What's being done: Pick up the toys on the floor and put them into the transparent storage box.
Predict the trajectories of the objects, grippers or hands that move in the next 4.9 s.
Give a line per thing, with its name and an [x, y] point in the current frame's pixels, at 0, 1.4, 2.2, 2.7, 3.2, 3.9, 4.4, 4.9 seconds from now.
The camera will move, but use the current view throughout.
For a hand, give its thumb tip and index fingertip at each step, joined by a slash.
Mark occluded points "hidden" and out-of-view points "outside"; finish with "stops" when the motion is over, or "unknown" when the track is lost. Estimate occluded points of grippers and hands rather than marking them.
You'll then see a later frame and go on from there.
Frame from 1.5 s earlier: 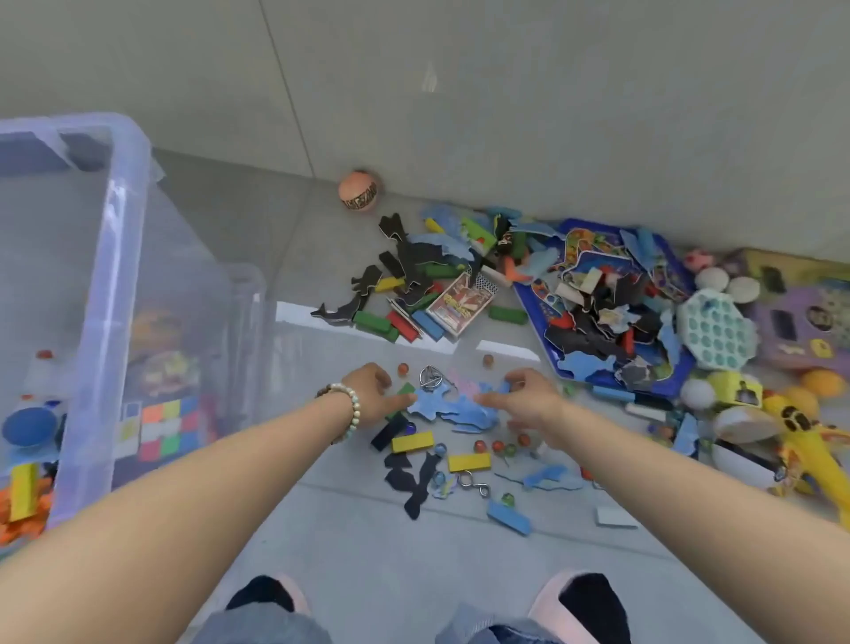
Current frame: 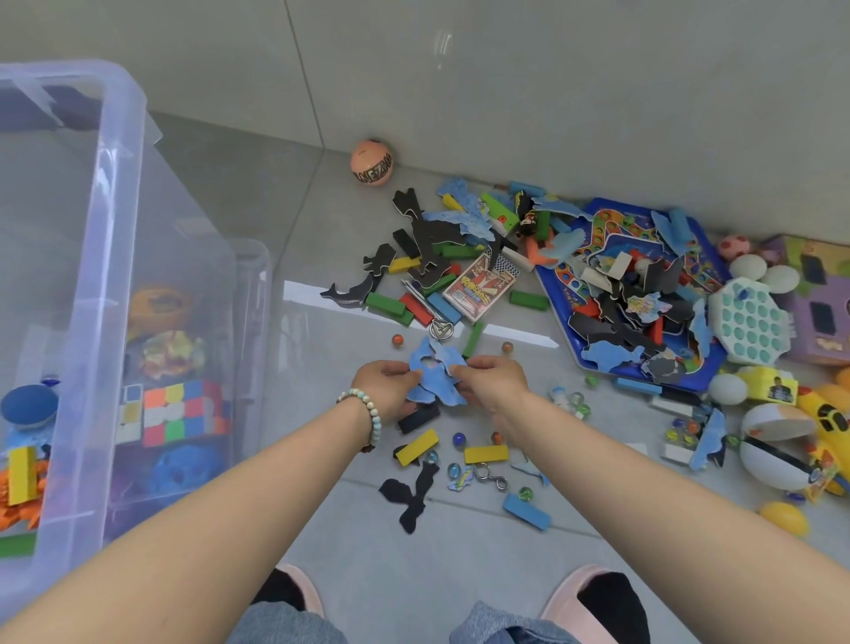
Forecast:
bunch of blue sea-animal cutouts: [436, 373] [392, 345] [400, 361] [396, 367] [387, 366] [404, 363] [408, 361] [400, 355]
pink cutout: [470, 377] [470, 377] [458, 365] [449, 367] [396, 351] [422, 334] [415, 350] [408, 333]
metal wire loop puzzle: [441, 331] [441, 331] [441, 331] [441, 331] [434, 344] [409, 338] [359, 314] [359, 314]
green block: [473, 339] [473, 339] [473, 339] [473, 339] [473, 339] [473, 339] [503, 327] [396, 324]
left hand: [420, 373]/[411, 372] [388, 344]/[387, 337] [397, 354]/[397, 350] [378, 326]/[398, 349] [384, 353]/[384, 351] [389, 326]/[401, 348] [415, 345]/[412, 340] [396, 321]/[405, 329]
right hand: [447, 367]/[461, 367] [449, 346]/[453, 329] [450, 375]/[454, 342] [459, 349]/[469, 339] [445, 354]/[450, 346] [440, 331]/[433, 322] [502, 341]/[495, 312] [418, 327]/[416, 326]

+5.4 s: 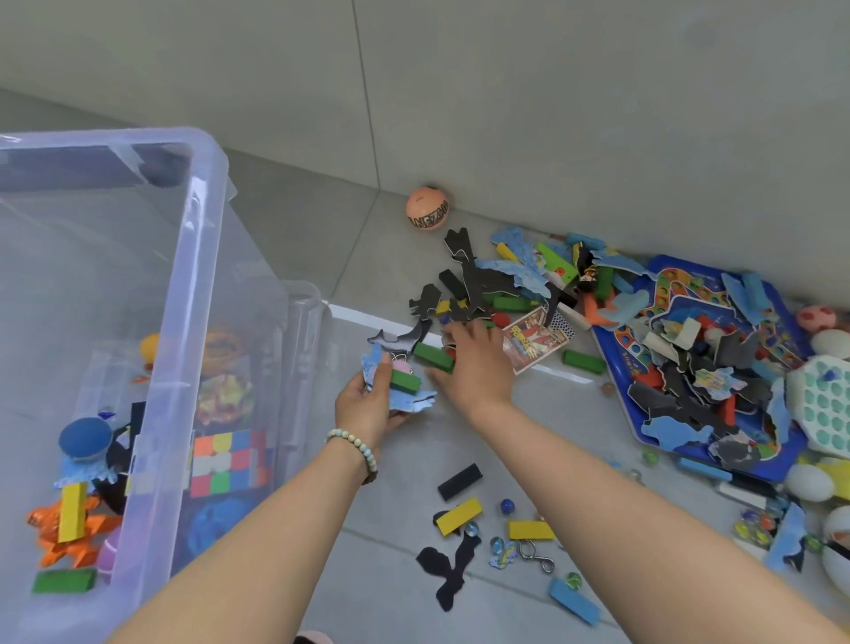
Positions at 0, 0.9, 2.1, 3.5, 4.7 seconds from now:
bunch of blue sea-animal cutouts: [397, 384] [414, 344] [88, 468] [88, 468] hidden
pink cutout: [401, 367] [428, 326] [29, 485] [29, 485] hidden
green block: [404, 381] [418, 348] hidden hidden hidden
green block: [433, 356] [487, 334] [104, 331] stops
pack of picture cards: [534, 339] hidden [530, 340] outside hidden
left hand: [390, 359]/[396, 365] [410, 307]/[421, 326] [475, 319]/[455, 328] outside [449, 209]/[391, 189]
right hand: [432, 363]/[447, 325] [465, 333]/[466, 331] [546, 355]/[557, 357] [111, 364]/[132, 328] [504, 263]/[538, 235]

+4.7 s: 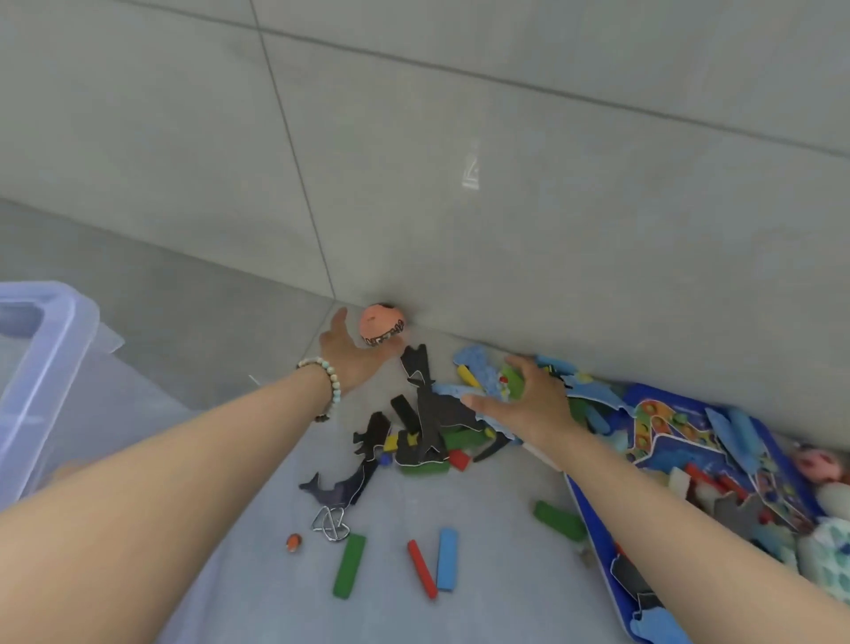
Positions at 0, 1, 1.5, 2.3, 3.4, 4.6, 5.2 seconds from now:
peach ball with black lettering: [381, 324] [356, 341] [359, 335] outside stops
bunch of black and blue cutouts and blocks: [462, 396] [429, 390] [504, 358] outside stops
left hand: [402, 334]/[343, 305] [376, 340]/[347, 321] [354, 346]/[329, 303] unknown
right hand: [462, 396]/[503, 358] [406, 404]/[443, 373] [470, 408]/[517, 361] unknown

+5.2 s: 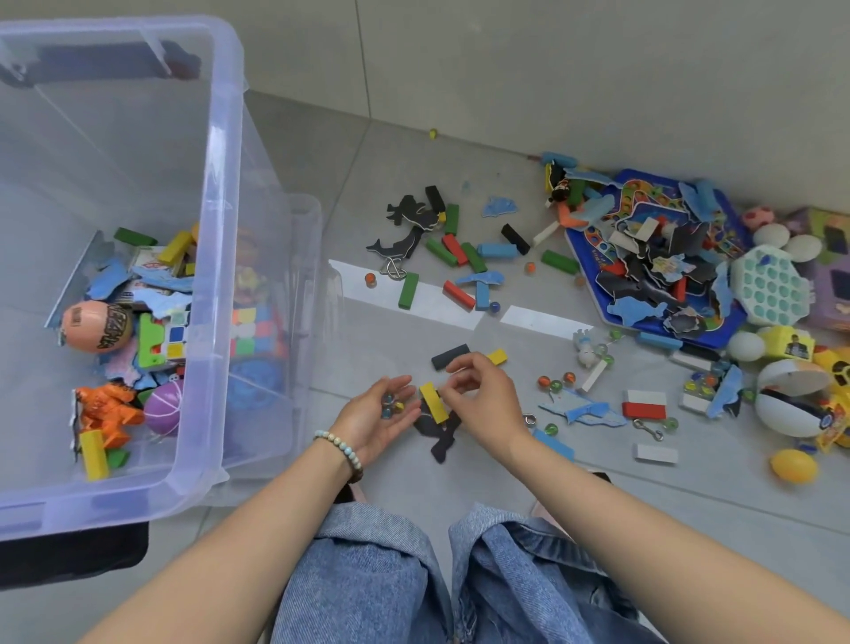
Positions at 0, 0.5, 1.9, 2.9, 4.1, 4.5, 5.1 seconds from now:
yellow block: [434, 402] [443, 394] [385, 409] [386, 412] hidden hidden hidden
yellow block: [494, 359] [494, 359] [382, 397] [387, 400] hidden hidden hidden
black block: [450, 357] [450, 357] [450, 363] [399, 418] hidden hidden hidden
left hand: [392, 378]/[414, 382] [375, 377]/[402, 382] [373, 366]/[404, 378] [398, 373]/[413, 382] [6, 302]/[61, 322] [326, 210]/[336, 203] [442, 467]/[438, 421]
right hand: [443, 384]/[449, 372] [442, 404]/[457, 407] [452, 366]/[457, 357] [428, 386]/[432, 385] [64, 295]/[88, 291] [430, 338]/[431, 316] [462, 449]/[450, 413]

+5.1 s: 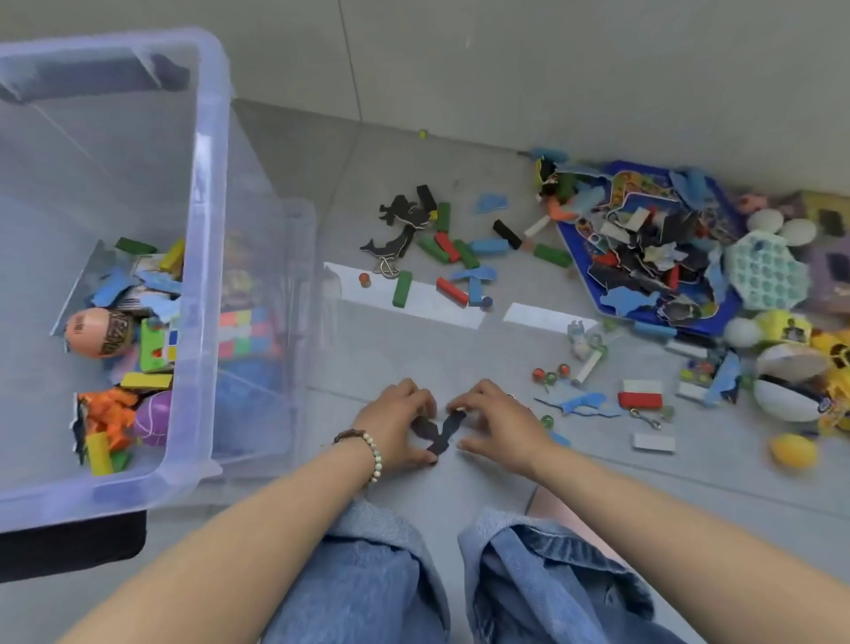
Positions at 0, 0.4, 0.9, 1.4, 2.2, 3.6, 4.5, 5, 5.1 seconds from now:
black V-shaped cutout: [438, 433] [439, 436] [457, 428] [462, 395] [451, 398] [471, 397] [459, 393] [400, 399] [400, 398]
blue block: [537, 451] [541, 441] [545, 432] [540, 414] [436, 419] [454, 414] [453, 420] [392, 422] [392, 422]
twisted metal ring puzzle: [512, 404] [512, 404] [512, 404] [512, 404] [499, 404] hidden [479, 470] [475, 463] [481, 461]
long pale blue fish cutout: hidden hidden hidden hidden [571, 398] [539, 399] [479, 398] [425, 414] [426, 414]
left hand: [438, 460]/[433, 415] [442, 444]/[434, 408] [462, 447]/[452, 420] [471, 396]/[486, 385] [442, 359]/[453, 379] [464, 364]/[478, 377] [470, 360]/[491, 376] [423, 387]/[426, 392] [425, 387]/[428, 390]
right hand: [457, 443]/[446, 407] [479, 407]/[478, 383] [537, 440]/[540, 414] [536, 418]/[539, 408] [493, 409]/[501, 399] [545, 382]/[551, 370] [493, 387]/[491, 383] [468, 475]/[464, 447] [471, 476]/[468, 451]

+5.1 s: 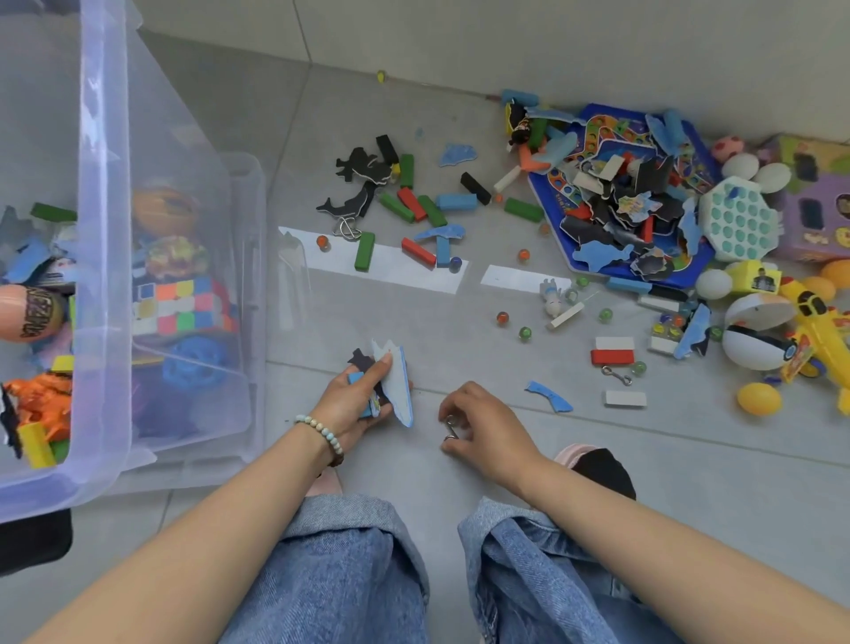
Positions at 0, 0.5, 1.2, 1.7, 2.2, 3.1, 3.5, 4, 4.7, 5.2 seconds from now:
black V-shaped cutout: [367, 368] [416, 357] [441, 357] [453, 353] [451, 334] [444, 311] [436, 280] hidden hidden hidden
blue block: [359, 393] [406, 390] [428, 385] [441, 381] [440, 360] [435, 339] [426, 307] hidden hidden hidden
twisted metal ring puzzle: [452, 428] [448, 367] [479, 367] [491, 366] [495, 343] [484, 318] [485, 281] hidden hidden hidden
long pale blue fish cutout: [396, 382] [442, 382] [462, 377] [474, 377] [471, 363] [466, 341] [461, 311] outside hidden hidden
small blue fish cutout: [549, 397] [543, 396] [535, 395] [523, 357] [484, 348] [479, 326] [473, 291] outside hidden hidden
small grey toy figure: [551, 299] [551, 299] [551, 299] [551, 299] [551, 299] [553, 293] [556, 286] outside hidden hidden
white block: [566, 315] [566, 315] [566, 315] [566, 315] hidden hidden hidden outside hidden hidden
left hand: [392, 355]/[396, 358] [440, 347]/[452, 354] [468, 351]/[464, 360] [480, 350]/[482, 355] [482, 328]/[481, 336] [473, 303]/[476, 315] [473, 269]/[471, 279] outside [100, 23]/[167, 54] [461, 276]/[463, 281]
right hand: [444, 442]/[440, 418] [449, 347]/[448, 343] [540, 403]/[544, 395] [520, 351]/[528, 346] [527, 325]/[546, 319] [541, 288]/[553, 277] [543, 252]/[547, 245] outside [424, 208]/[420, 186] [504, 338]/[497, 308]

